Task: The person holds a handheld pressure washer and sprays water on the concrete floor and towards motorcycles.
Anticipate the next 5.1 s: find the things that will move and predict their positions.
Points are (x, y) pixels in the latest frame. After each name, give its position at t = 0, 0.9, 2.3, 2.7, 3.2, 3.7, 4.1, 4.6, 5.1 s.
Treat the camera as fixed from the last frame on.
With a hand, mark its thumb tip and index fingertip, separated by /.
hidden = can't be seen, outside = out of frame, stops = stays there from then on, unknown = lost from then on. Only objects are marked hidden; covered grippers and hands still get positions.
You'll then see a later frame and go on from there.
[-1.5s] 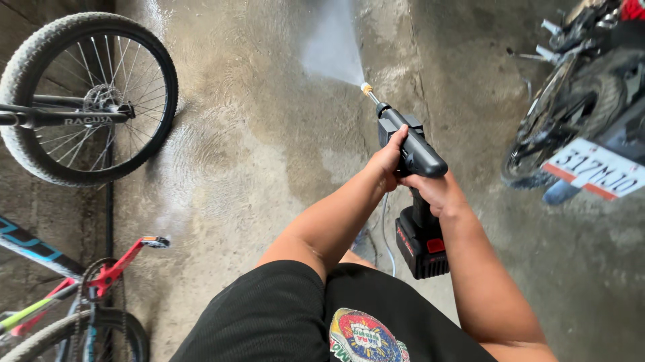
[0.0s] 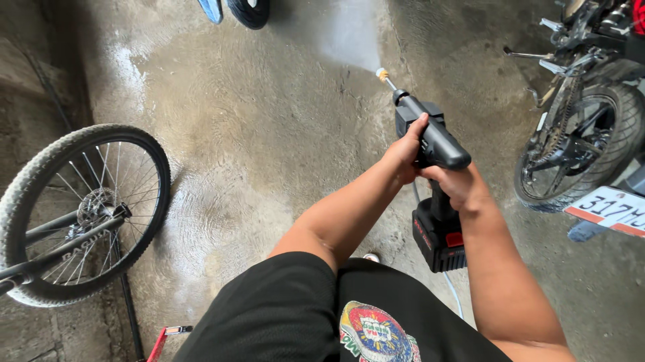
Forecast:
black cordless pressure washer: (433, 156) (424, 162) (393, 185) (389, 184) (416, 179) (447, 205) (454, 219) (451, 256) (451, 247)
left hand: (424, 114)/(438, 135) (415, 122)/(425, 140) (369, 154)/(377, 167) (365, 152)/(376, 164) (403, 140)/(411, 159) (447, 164)/(451, 189) (458, 183)/(458, 211) (462, 221)/(457, 249) (456, 210)/(460, 239)
right hand: (418, 169)/(417, 154) (410, 178)/(413, 159) (392, 206)/(385, 189) (387, 206)/(381, 191) (408, 197)/(407, 177) (436, 218)/(443, 197) (441, 236)/(455, 219) (434, 271)/(450, 264) (435, 257)/(451, 250)

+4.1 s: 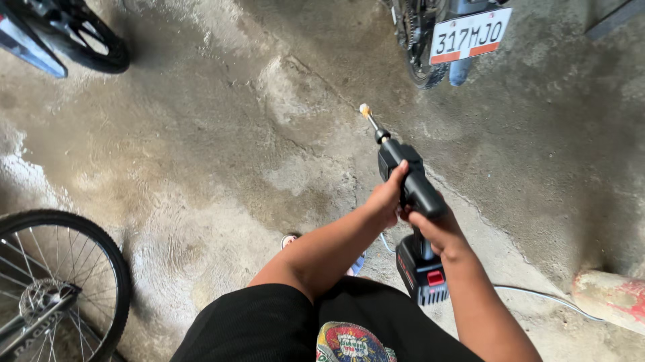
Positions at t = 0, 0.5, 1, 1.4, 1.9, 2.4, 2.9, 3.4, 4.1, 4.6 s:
black cordless pressure washer: (414, 195) (426, 226) (422, 217) (408, 187) (395, 148) (386, 131) (365, 122) (391, 125) (391, 152) (405, 220)
left hand: (403, 163)/(414, 184) (421, 193)/(428, 215) (412, 184)/(427, 206) (395, 157)/(412, 179) (385, 112)/(400, 138) (378, 94)/(392, 121) (349, 89)/(365, 114) (382, 90)/(395, 117) (384, 118)/(397, 146) (403, 185)/(408, 212)
right hand: (410, 216)/(415, 194) (418, 246)/(428, 232) (414, 234)/(424, 220) (401, 205)/(411, 187) (383, 162)/(397, 142) (372, 145)/(383, 132) (354, 138)/(363, 117) (377, 139)/(390, 123) (378, 166)/(391, 149) (391, 230)/(403, 219)

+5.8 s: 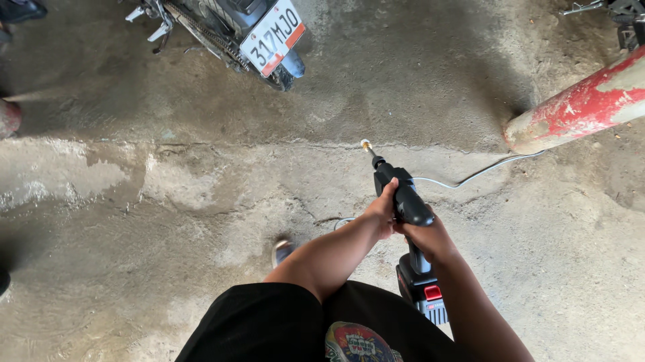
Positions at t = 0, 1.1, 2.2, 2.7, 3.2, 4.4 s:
black cordless pressure washer: (409, 208) (391, 179) (403, 152) (440, 155) (462, 147) (403, 86)
left hand: (396, 179)/(408, 199) (377, 149)/(384, 173) (388, 122)/(399, 145) (429, 123)/(437, 145) (454, 116)/(461, 141) (388, 61)/(402, 84)
right hand: (395, 227)/(403, 209) (374, 191)/(387, 177) (386, 166)/(400, 150) (424, 167)/(437, 153) (446, 158)/(453, 145) (399, 98)/(403, 83)

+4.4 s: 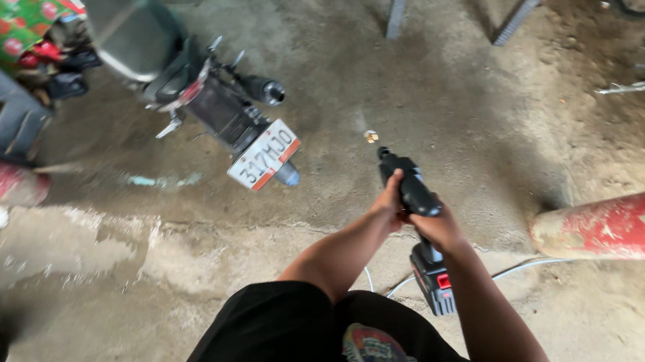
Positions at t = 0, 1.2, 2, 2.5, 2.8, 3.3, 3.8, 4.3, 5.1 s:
black cordless pressure washer: (415, 199) (448, 180) (500, 237) (526, 259) (531, 267) (543, 301) (525, 303) (459, 313) outside
left hand: (399, 172)/(414, 191) (437, 150)/(444, 174) (497, 200)/(499, 223) (521, 221)/(526, 244) (529, 229)/(532, 254) (546, 261)/(544, 284) (523, 262)/(531, 286) (463, 270)/(467, 291) (456, 331)/(463, 359)
right hand: (411, 216)/(415, 197) (430, 190)/(446, 178) (478, 248)/(497, 239) (502, 269)/(522, 259) (508, 276)/(531, 265) (518, 309)/(542, 303) (501, 309)/(525, 303) (434, 317)/(458, 310) outside

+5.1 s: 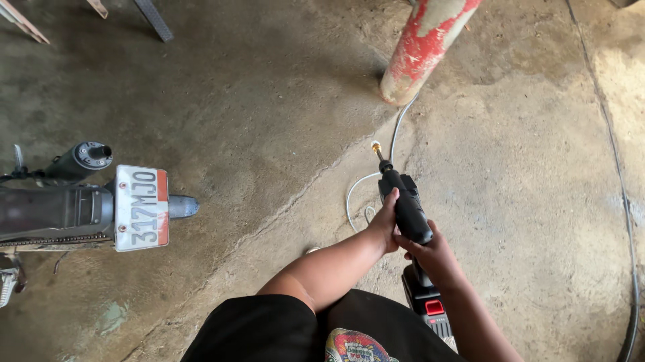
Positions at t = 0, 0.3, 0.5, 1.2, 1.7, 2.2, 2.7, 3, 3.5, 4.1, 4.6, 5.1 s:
black cordless pressure washer: (409, 221) (421, 242) (423, 250) (428, 244) (390, 204) (340, 158) (300, 128) (285, 111) (252, 96) (203, 102) (170, 108) (165, 81)
left hand: (392, 189)/(411, 202) (403, 206)/(423, 222) (405, 213)/(426, 228) (406, 209)/(427, 223) (368, 176)/(386, 187) (317, 135)/(341, 144) (275, 114)/(302, 122) (261, 101)/(286, 109) (226, 93)/(253, 94) (175, 105)/(206, 98) (141, 114)/(175, 104) (134, 82)/(165, 76)
right hand: (396, 239)/(407, 227) (409, 261)/(419, 246) (412, 269)/(422, 254) (416, 266)/(427, 252) (381, 226)/(392, 214) (332, 177)/(341, 164) (296, 143)/(301, 132) (282, 122)/(284, 113) (252, 105)/(255, 98) (205, 110)/(205, 103) (173, 116)/(173, 111) (168, 89)/(169, 82)

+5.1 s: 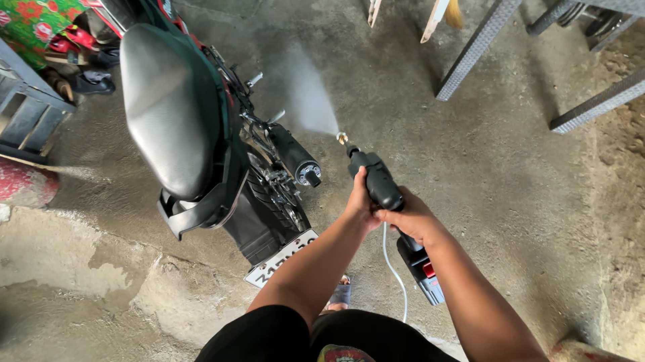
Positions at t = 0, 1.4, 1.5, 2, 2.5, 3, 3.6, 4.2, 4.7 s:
black cordless pressure washer: (384, 194) (459, 229) (472, 237) (527, 285) (546, 320) (560, 304) (575, 237) (579, 222) (584, 229)
left hand: (360, 167)/(389, 181) (445, 195)/(462, 217) (459, 203)/(473, 225) (522, 245)/(533, 271) (541, 276)/(549, 303) (559, 264)/(565, 290) (570, 197)/(573, 225) (567, 183)/(576, 208) (573, 188)/(582, 212)
right hand: (377, 214)/(386, 198) (449, 246)/(456, 234) (462, 253)/(469, 246) (511, 298)/(521, 290) (531, 334)/(539, 325) (545, 313)/(555, 309) (563, 246)/(572, 241) (567, 232)/(576, 222) (571, 242)/(581, 232)

